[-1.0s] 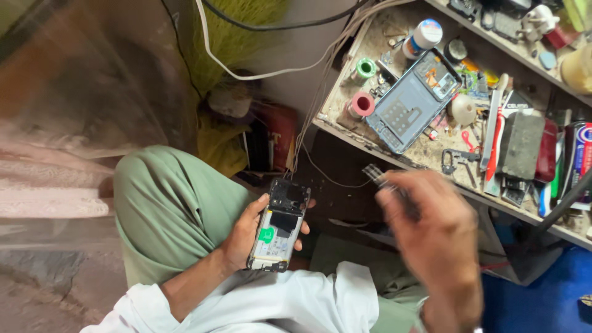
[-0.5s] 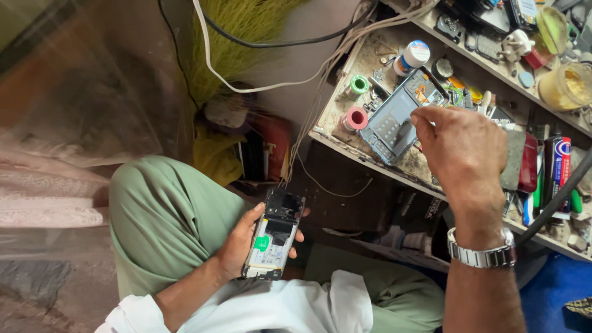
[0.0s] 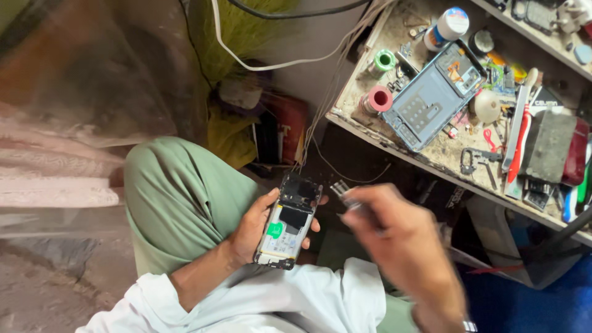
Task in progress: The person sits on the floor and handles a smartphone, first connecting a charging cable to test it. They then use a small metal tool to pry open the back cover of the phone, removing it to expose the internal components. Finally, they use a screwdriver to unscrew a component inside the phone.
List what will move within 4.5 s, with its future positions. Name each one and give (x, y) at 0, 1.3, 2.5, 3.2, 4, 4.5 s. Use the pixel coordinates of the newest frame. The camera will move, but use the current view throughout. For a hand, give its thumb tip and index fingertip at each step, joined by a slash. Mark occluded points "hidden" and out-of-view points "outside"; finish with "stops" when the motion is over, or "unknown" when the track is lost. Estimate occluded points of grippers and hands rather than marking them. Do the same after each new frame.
small silver screwdriver: (352, 201) (322, 212) (329, 213) (465, 111) (342, 220) (329, 212)
left hand: (276, 188)/(319, 199) (285, 210)/(307, 198) (287, 209)/(309, 195) (277, 192)/(317, 200) (275, 194)/(316, 209) (276, 202)/(311, 214)
right hand: (351, 217)/(355, 198) (316, 211)/(320, 206) (324, 217)/(324, 202) (452, 108)/(454, 104) (328, 218)/(333, 203) (315, 208)/(324, 198)

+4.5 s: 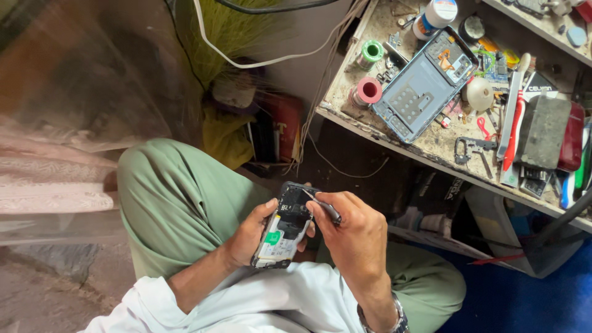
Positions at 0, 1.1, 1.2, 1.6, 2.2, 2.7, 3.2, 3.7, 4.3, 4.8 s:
small silver screwdriver: (325, 206) (327, 206) (327, 204) (333, 206) (453, 90) (403, 175) (329, 202) stops
left hand: (272, 199)/(308, 210) (277, 203)/(306, 192) (277, 203)/(305, 191) (277, 201)/(311, 203) (271, 190)/(312, 196) (269, 183)/(315, 194) (269, 190)/(307, 203) (277, 204)/(302, 188) (277, 200)/(305, 189) (278, 199)/(310, 198)
right hand: (311, 203)/(319, 193) (318, 207)/(322, 184) (319, 209)/(326, 180) (327, 211)/(330, 197) (446, 91)/(449, 87) (395, 186)/(402, 164) (317, 201)/(327, 191) (320, 200)/(330, 201) (321, 206)/(329, 178) (325, 206)/(327, 191)

